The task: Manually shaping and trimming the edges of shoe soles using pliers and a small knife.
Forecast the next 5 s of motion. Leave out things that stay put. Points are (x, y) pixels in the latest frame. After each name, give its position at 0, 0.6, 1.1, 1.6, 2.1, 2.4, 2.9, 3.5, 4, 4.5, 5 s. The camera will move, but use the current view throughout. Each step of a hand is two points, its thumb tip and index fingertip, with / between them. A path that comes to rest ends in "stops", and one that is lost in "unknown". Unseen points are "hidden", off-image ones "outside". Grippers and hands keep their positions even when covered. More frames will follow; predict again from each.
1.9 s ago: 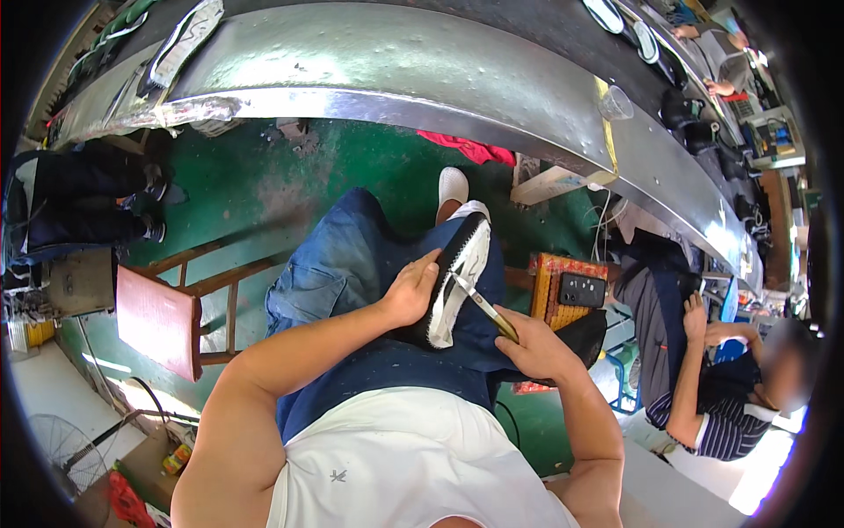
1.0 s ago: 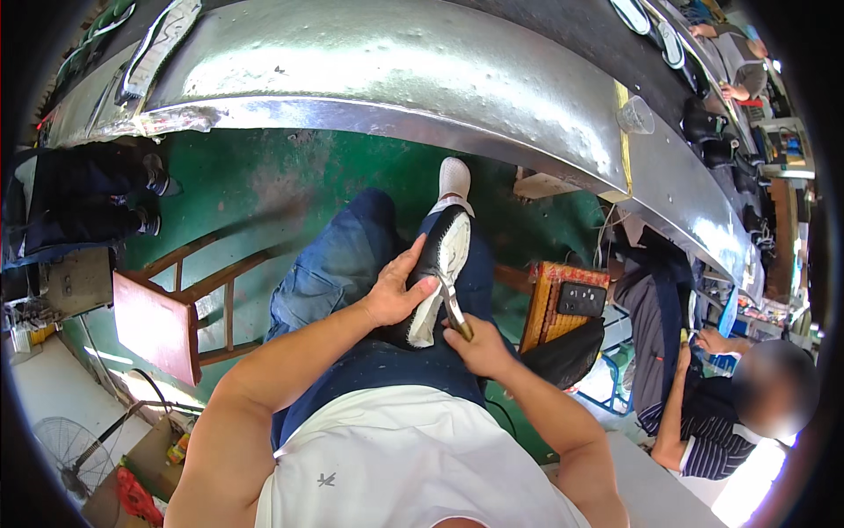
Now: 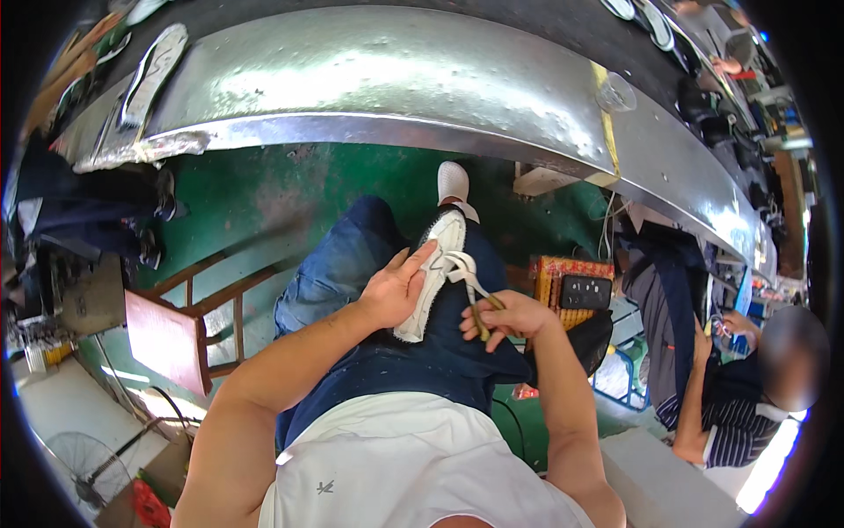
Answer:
metal lasting pliers: (473, 288) (468, 254) (452, 284) (460, 289) (480, 294) (481, 289) (484, 285) (551, 138) (548, 158) (548, 168) (532, 157)
black boot with white insole: (433, 275) (431, 278) (428, 278) (428, 270) (426, 245) (426, 153) (417, 120) outside outside stops
left hand: (418, 275)/(429, 244) (425, 282)/(423, 242) (415, 310)/(400, 253) (420, 304)/(402, 246) (397, 217)/(419, 203) (358, 135)/(440, 143) (354, 98)/(438, 117) outside outside outside outside
right hand: (479, 309)/(467, 317) (470, 262)/(471, 285) (456, 304)/(469, 303) (463, 312)/(465, 321) (481, 305)/(468, 316) (483, 301)/(471, 313) (476, 306)/(484, 306) (557, 152)/(575, 125) (561, 170)/(574, 137) (567, 176)/(574, 148) (556, 172)/(564, 136)

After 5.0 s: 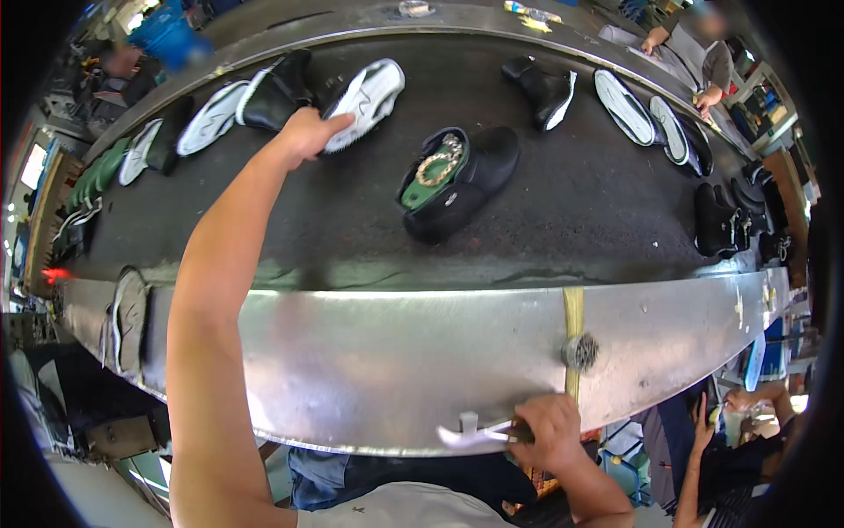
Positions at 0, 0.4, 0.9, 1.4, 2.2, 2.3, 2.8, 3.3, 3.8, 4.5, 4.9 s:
metal lasting pliers: (485, 434) (496, 403) (505, 448) (462, 505) (345, 519) (356, 504) (349, 508) (334, 498) (360, 486) (412, 513) (442, 524)
black boot with white insole: (363, 103) (287, 448) (407, 511) (375, 522) (318, 527) (318, 526) (323, 522) (322, 518) (327, 504) (410, 504) (417, 498)
left hand: (350, 115)/(329, 130) (302, 503)/(294, 435) (419, 524)/(410, 486) (395, 506)/(403, 479) (303, 504)/(296, 476) (305, 503)/(299, 478) (309, 496)/(301, 470) (309, 497)/(301, 469) (316, 513)/(315, 494) (384, 517)/(402, 494) (402, 525)/(394, 487)
right hand: (512, 434)/(519, 412) (501, 411)/(521, 389) (495, 467)/(514, 451) (451, 525)/(451, 513) outside (363, 526)/(367, 521) outside/(369, 521) (342, 519)/(354, 507) (350, 518)/(367, 495) (428, 520)/(431, 505) outside/(451, 524)

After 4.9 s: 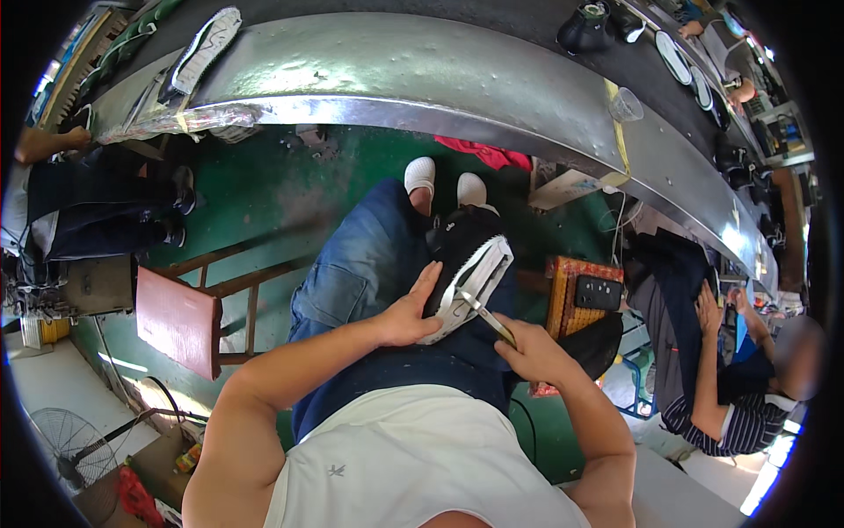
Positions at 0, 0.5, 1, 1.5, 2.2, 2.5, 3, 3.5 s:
metal lasting pliers: (488, 317) (478, 290) (454, 290) (487, 270) (508, 267) (477, 240) (470, 264) (522, 288)
black boot with white insole: (464, 275) (457, 273) (448, 257) (457, 259) (451, 258) (449, 264) (453, 265) (463, 234)
left hand: (436, 322)/(437, 264) (438, 320)/(426, 265) (413, 245)/(420, 247) (443, 263)/(441, 233) (445, 267)/(452, 233) (450, 280)/(458, 244) (434, 283)/(418, 253) (440, 257)/(438, 196)
right hand: (498, 348)/(496, 321) (504, 319)/(513, 311) (454, 309)/(466, 302) (493, 289)/(499, 277) (511, 286)/(512, 293) (482, 258)/(491, 263) (476, 287)/(481, 296) (528, 295)/(508, 304)

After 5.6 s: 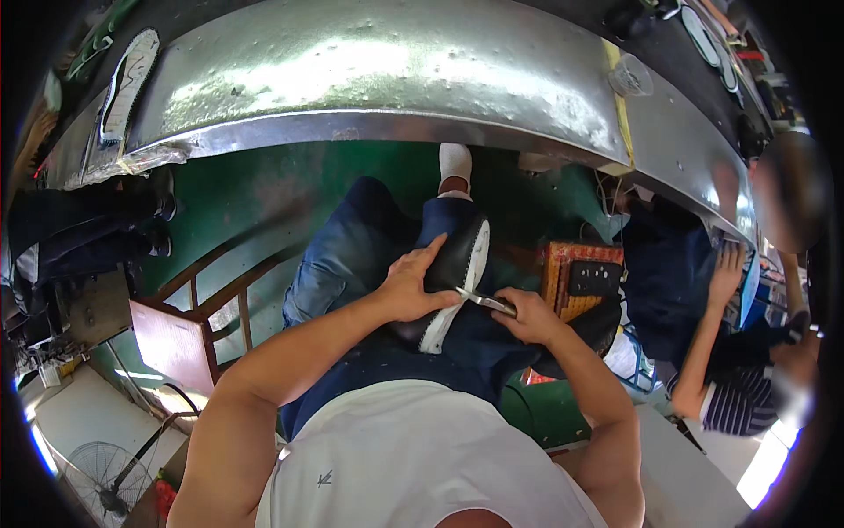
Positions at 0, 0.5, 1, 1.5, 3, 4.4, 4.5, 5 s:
metal lasting pliers: (489, 302) (479, 277) (494, 276) (475, 245) (448, 320) (463, 311) (460, 315) (495, 307)
black boot with white insole: (451, 281) (441, 280) (442, 282) (438, 281) (432, 282) (447, 282) (446, 281) (434, 278)
left hand: (453, 301)/(440, 235) (441, 279)/(420, 227) (438, 275)/(452, 240) (436, 273)/(415, 227) (448, 282)/(438, 230) (437, 315)/(413, 250) (437, 317)/(413, 247) (440, 240)/(436, 225)
right hand: (494, 318)/(497, 302) (473, 305)/(479, 317) (491, 295)/(482, 308) (478, 268)/(482, 285) (459, 342)/(468, 331) (466, 336)/(477, 330) (467, 338)/(475, 330) (494, 316)/(484, 326)

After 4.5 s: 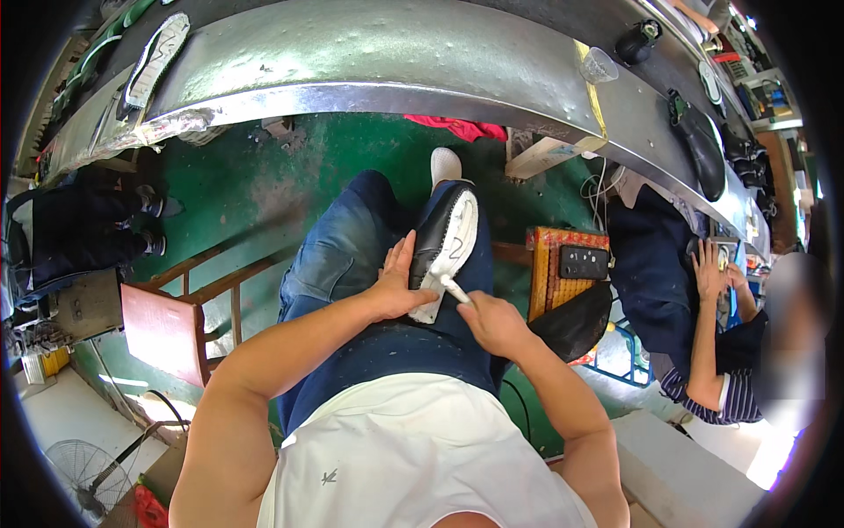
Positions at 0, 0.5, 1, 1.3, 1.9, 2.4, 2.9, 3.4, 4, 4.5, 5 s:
metal lasting pliers: (456, 290) (488, 291) (469, 316) (475, 303) stops
black boot with white insole: (443, 251) (434, 236) (415, 243) (413, 245) (423, 235) (527, 104) outside (562, 2) stops
left hand: (434, 295)/(410, 230) (437, 208)/(432, 204) (365, 195)/(423, 210) (366, 195)/(436, 215) (391, 216)/(429, 221) (405, 75)/(385, 50) (389, 59)/(367, 32) (380, 57)/(359, 33) outside outside (269, 10)/(249, 23)
right hand: (465, 306)/(471, 303) (489, 296)/(479, 310) (462, 328)/(480, 319) (455, 333)/(469, 281) (419, 304)/(453, 226) (579, 127)/(539, 107) (539, 9)/(571, 23) (524, 20)/(540, 29) (515, 29)/(520, 30) (507, 27)/(506, 29) (492, 17)/(501, 11)

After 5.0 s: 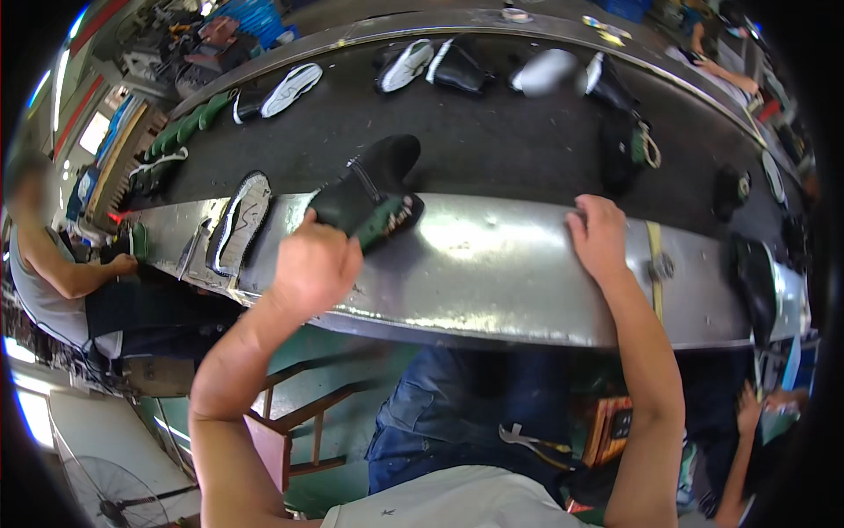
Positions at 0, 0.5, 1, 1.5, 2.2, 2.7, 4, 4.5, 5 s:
metal lasting pliers: (534, 445) (512, 473) (497, 399) (468, 303) (494, 347) (539, 432) (528, 458) (517, 441) (508, 417)
black boot with white insole: (369, 194) (442, 280) (412, 260) (409, 263) (420, 273) (424, 277) (470, 470) (463, 469) (468, 458)
left hand: (355, 245)/(336, 258) (442, 249)/(406, 204) (444, 228)/(407, 184) (446, 222)/(401, 188) (460, 233)/(413, 194) (459, 240)/(412, 192) (482, 442)/(483, 411) (468, 439)/(471, 399) (468, 425)/(476, 390)
right hand: (572, 219)/(581, 209) (520, 506)/(535, 484) (508, 453)/(511, 448) (491, 374)/(501, 357) (512, 409)/(520, 399) (535, 482)/(534, 467) (515, 501)/(512, 488) (505, 489)/(502, 474) (499, 451)/(504, 439)

